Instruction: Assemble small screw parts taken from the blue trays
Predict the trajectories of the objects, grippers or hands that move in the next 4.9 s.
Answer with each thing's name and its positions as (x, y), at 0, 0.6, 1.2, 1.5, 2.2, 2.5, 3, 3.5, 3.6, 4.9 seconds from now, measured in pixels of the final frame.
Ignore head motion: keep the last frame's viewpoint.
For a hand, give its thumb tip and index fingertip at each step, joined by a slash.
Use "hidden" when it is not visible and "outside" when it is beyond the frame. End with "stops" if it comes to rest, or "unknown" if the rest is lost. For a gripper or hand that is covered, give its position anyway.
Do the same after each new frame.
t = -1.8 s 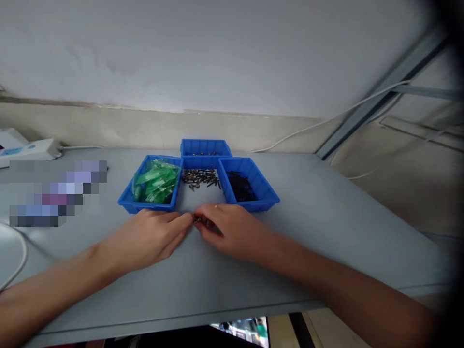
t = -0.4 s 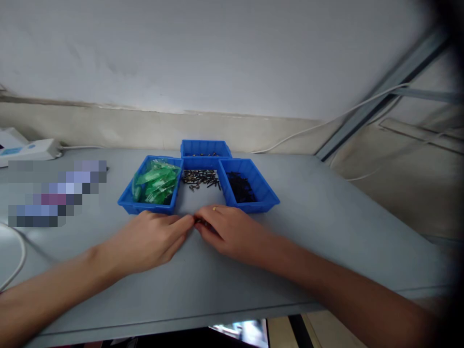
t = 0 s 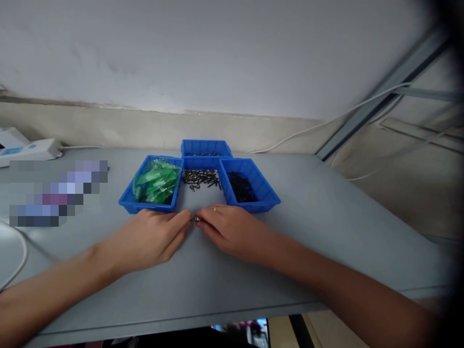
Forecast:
left hand: (184, 227)/(181, 232) (190, 230)/(185, 228) (191, 232)/(193, 227) (191, 230)/(194, 224) (193, 231)/(194, 225) (192, 232)/(192, 227) (190, 231)/(184, 231) (191, 231)/(184, 232) (190, 231)/(186, 231) (190, 232)/(191, 227)

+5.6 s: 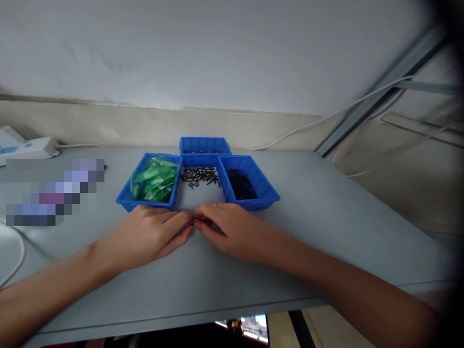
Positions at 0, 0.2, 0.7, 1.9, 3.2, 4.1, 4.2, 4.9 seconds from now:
right hand: (197, 225)/(198, 228) (196, 226)/(200, 230) (197, 227)/(199, 228) (196, 222)/(206, 236) (197, 226)/(203, 232) (196, 225)/(205, 230) (197, 227)/(205, 230) (198, 229)/(200, 227)

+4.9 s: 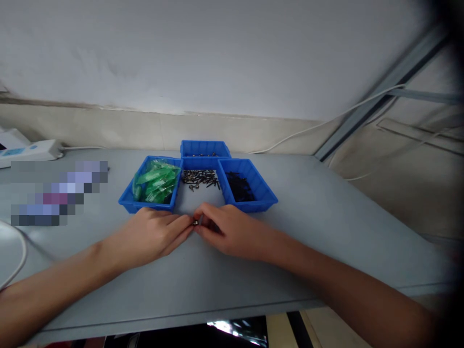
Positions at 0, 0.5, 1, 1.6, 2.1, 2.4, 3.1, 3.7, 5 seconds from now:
left hand: (191, 230)/(190, 226) (189, 230)/(185, 229) (189, 228)/(182, 233) (189, 230)/(180, 236) (190, 230)/(181, 235) (189, 229)/(183, 233) (190, 230)/(191, 226) (190, 233)/(191, 229) (189, 230)/(180, 235)

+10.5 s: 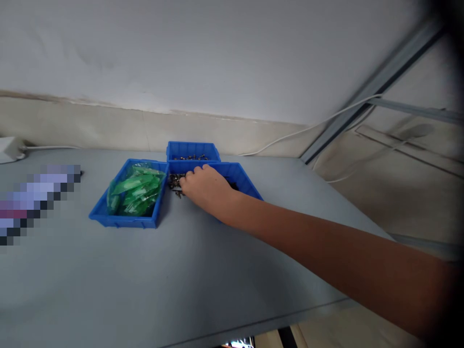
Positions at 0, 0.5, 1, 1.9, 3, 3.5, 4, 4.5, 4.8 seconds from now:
small dark metal screw assembly: hidden (174, 244) (169, 238) (179, 242) (181, 239) (181, 236) (180, 240) (181, 242) (180, 250)
right hand: (194, 185)/(190, 187) (181, 247)/(179, 248) (180, 245)/(173, 243) (186, 246)/(181, 244) (182, 246)/(183, 247) (182, 244)/(181, 240) (182, 245)/(186, 247) (180, 250)/(187, 255) (179, 257)/(182, 255)

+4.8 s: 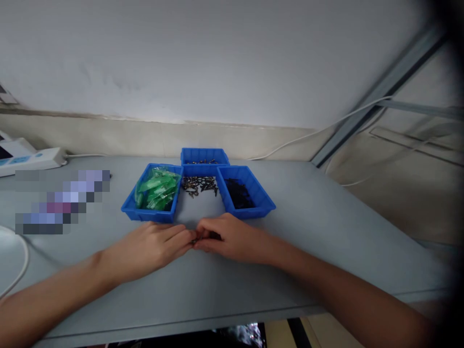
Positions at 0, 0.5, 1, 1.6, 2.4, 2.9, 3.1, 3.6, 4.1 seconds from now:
small dark metal screw assembly: (195, 241) (194, 242) (194, 235) (194, 239) (194, 235) stops
right hand: (195, 246)/(197, 246) (196, 247)/(201, 247) (196, 239)/(206, 251) (195, 245)/(199, 245) (196, 240)/(204, 248) stops

